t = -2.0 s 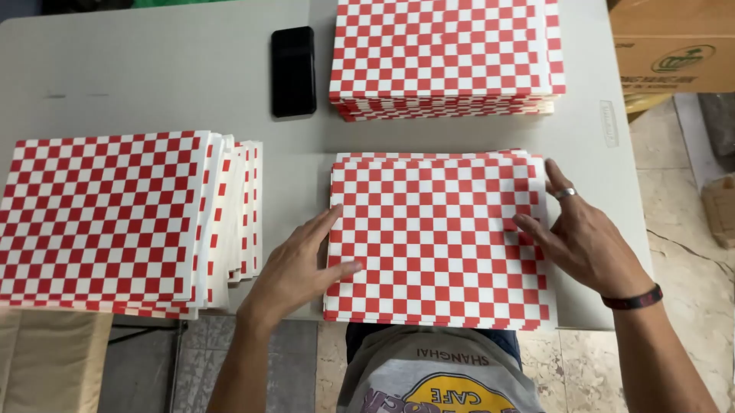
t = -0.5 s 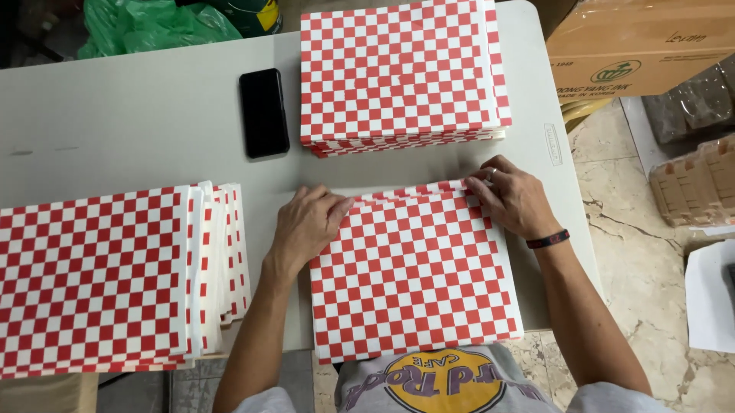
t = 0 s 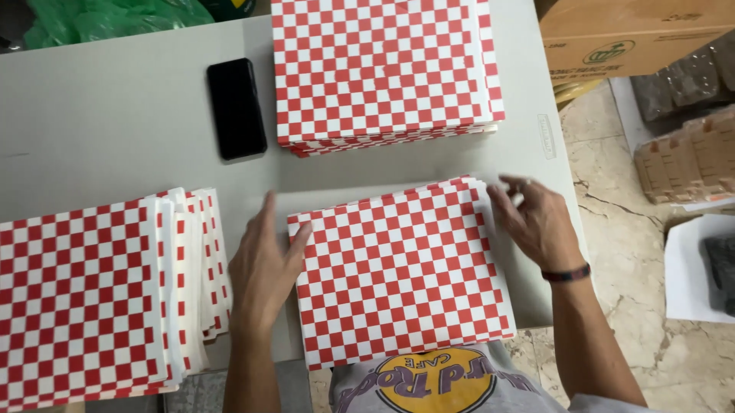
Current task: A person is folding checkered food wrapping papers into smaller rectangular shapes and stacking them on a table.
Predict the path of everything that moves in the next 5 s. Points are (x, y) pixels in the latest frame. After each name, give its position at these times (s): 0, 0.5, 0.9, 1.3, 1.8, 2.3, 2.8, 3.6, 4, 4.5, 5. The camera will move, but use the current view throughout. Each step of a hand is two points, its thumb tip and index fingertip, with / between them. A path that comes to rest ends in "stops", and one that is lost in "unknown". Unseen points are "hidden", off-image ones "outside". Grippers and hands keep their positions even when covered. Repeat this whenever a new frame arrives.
left hand: (309, 223)/(269, 197) (324, 278)/(275, 244) (344, 281)/(303, 243) (330, 311)/(281, 254) (330, 364)/(300, 305) (414, 247)/(401, 191) (404, 241)/(385, 191) (442, 213)/(437, 202) (440, 207)/(418, 219) (428, 202)/(423, 221) (433, 210)/(420, 195)
right hand: (488, 190)/(495, 181) (483, 256)/(493, 227) (473, 274)/(498, 238) (488, 277)/(511, 231) (497, 316)/(497, 274) (603, 219)/(565, 223) (523, 230)/(528, 206) (531, 214)/(511, 175) (491, 217)/(472, 182) (516, 217)/(491, 180) (534, 227)/(508, 181)

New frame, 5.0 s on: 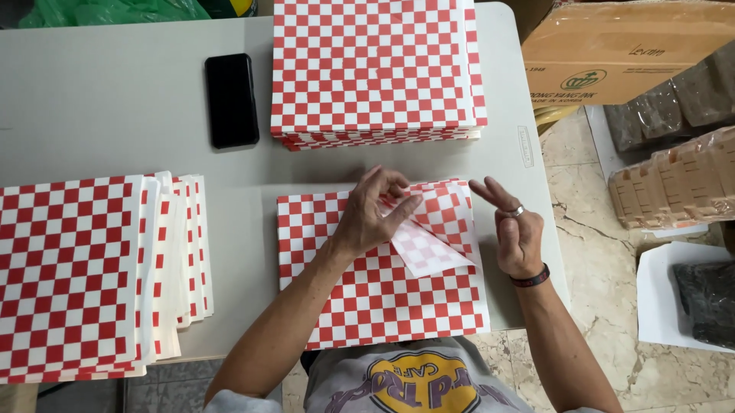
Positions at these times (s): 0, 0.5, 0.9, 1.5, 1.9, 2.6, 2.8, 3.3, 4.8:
left hand: (418, 204)/(406, 190) (418, 199)/(403, 215) (406, 186)/(398, 218) (416, 201)/(406, 204) (414, 195)/(408, 202) (413, 205)/(413, 182) (415, 209)/(412, 201) (409, 208)/(417, 202) (410, 195)/(399, 219)
right hand: (510, 222)/(488, 179) (472, 223)/(451, 188) (499, 210)/(477, 175) (500, 214)/(477, 177) (494, 210)/(472, 180) (516, 215)/(492, 176) (517, 211)/(493, 175) (513, 210)/(490, 176) (502, 194)/(489, 218)

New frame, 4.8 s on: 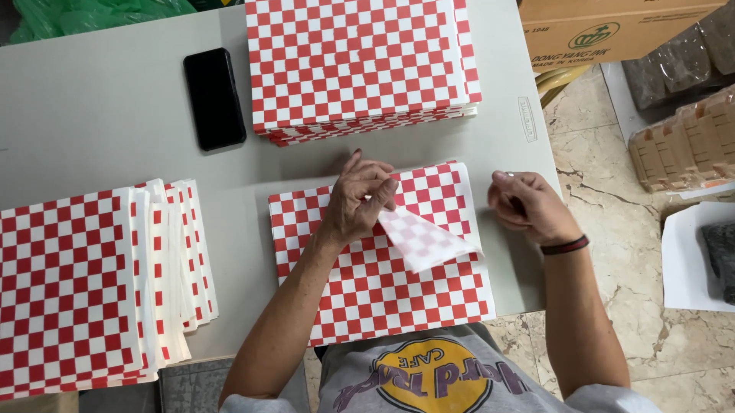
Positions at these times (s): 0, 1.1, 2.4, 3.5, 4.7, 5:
left hand: (399, 184)/(391, 210) (409, 201)/(399, 196) (405, 195)/(393, 181) (409, 186)/(387, 204) (401, 193)/(401, 184) (407, 199)/(410, 175)
right hand: (499, 175)/(488, 202) (478, 201)/(449, 175) (493, 211)/(471, 167) (477, 200)/(457, 166) (455, 189)/(456, 195) (450, 191)/(454, 198)

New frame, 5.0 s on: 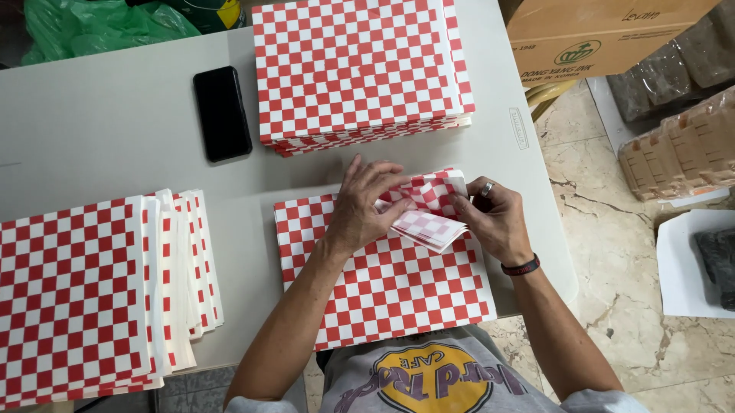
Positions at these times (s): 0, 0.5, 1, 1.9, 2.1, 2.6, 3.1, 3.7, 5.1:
left hand: (408, 204)/(410, 181) (409, 209)/(403, 210) (413, 210)/(415, 189) (415, 219)/(409, 214) (417, 218)/(419, 211) (417, 205)/(421, 191) (417, 207)/(413, 204) (399, 189)/(393, 220) (409, 197)/(394, 207)
right hand: (449, 196)/(453, 202) (463, 185)/(461, 197) (444, 200)/(454, 210) (448, 198)/(454, 208) (447, 197)/(456, 209) (445, 202)/(461, 213) (454, 197)/(453, 204) (480, 213)/(456, 183) (489, 209)/(463, 175)

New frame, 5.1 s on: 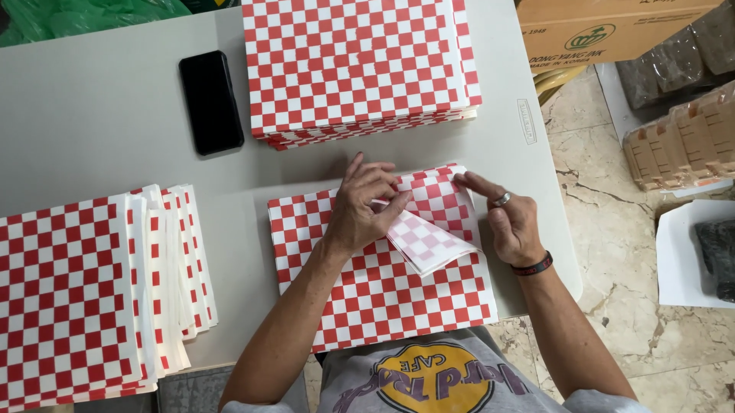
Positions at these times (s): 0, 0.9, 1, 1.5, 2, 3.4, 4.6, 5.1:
left hand: (411, 196)/(395, 206) (407, 189)/(400, 194) (403, 186)/(397, 212) (411, 193)/(400, 198) (410, 191)/(395, 207) (409, 201)/(417, 187) (421, 212)/(429, 191) (419, 213)/(421, 207)
right hand: (496, 211)/(469, 174) (499, 201)/(472, 166) (486, 199)/(463, 169) (492, 202)/(468, 165) (476, 206)/(452, 174) (469, 201)/(473, 160) (457, 196)/(461, 203) (522, 204)/(505, 170)

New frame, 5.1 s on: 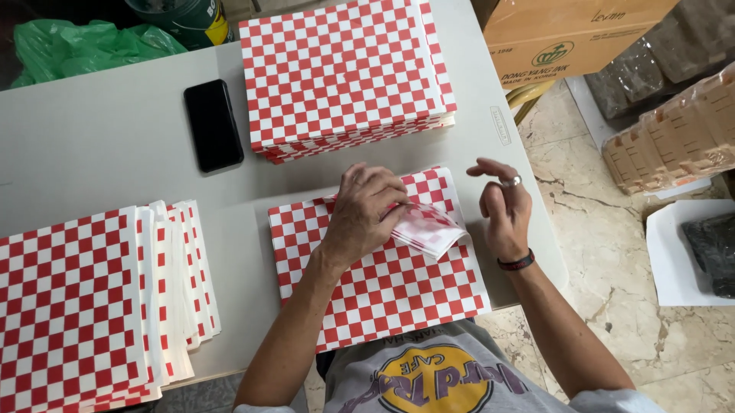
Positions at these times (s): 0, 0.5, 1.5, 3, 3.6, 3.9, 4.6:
stack of red-and-white checkered wrapping papers: (374, 259) (373, 262) (384, 274) (378, 276) (379, 265) stops
left hand: (407, 208)/(409, 202) (401, 195)/(400, 193) (393, 200)/(386, 220) (388, 191)/(394, 222) (401, 212)/(398, 212) (404, 206)/(401, 206) (404, 210)/(405, 205)
right hand: (496, 189)/(481, 163) (442, 223)/(441, 216) (602, 198)/(582, 197) (461, 177)/(463, 183) (469, 203)/(445, 178) (473, 220)/(445, 186) (485, 205)/(465, 168)

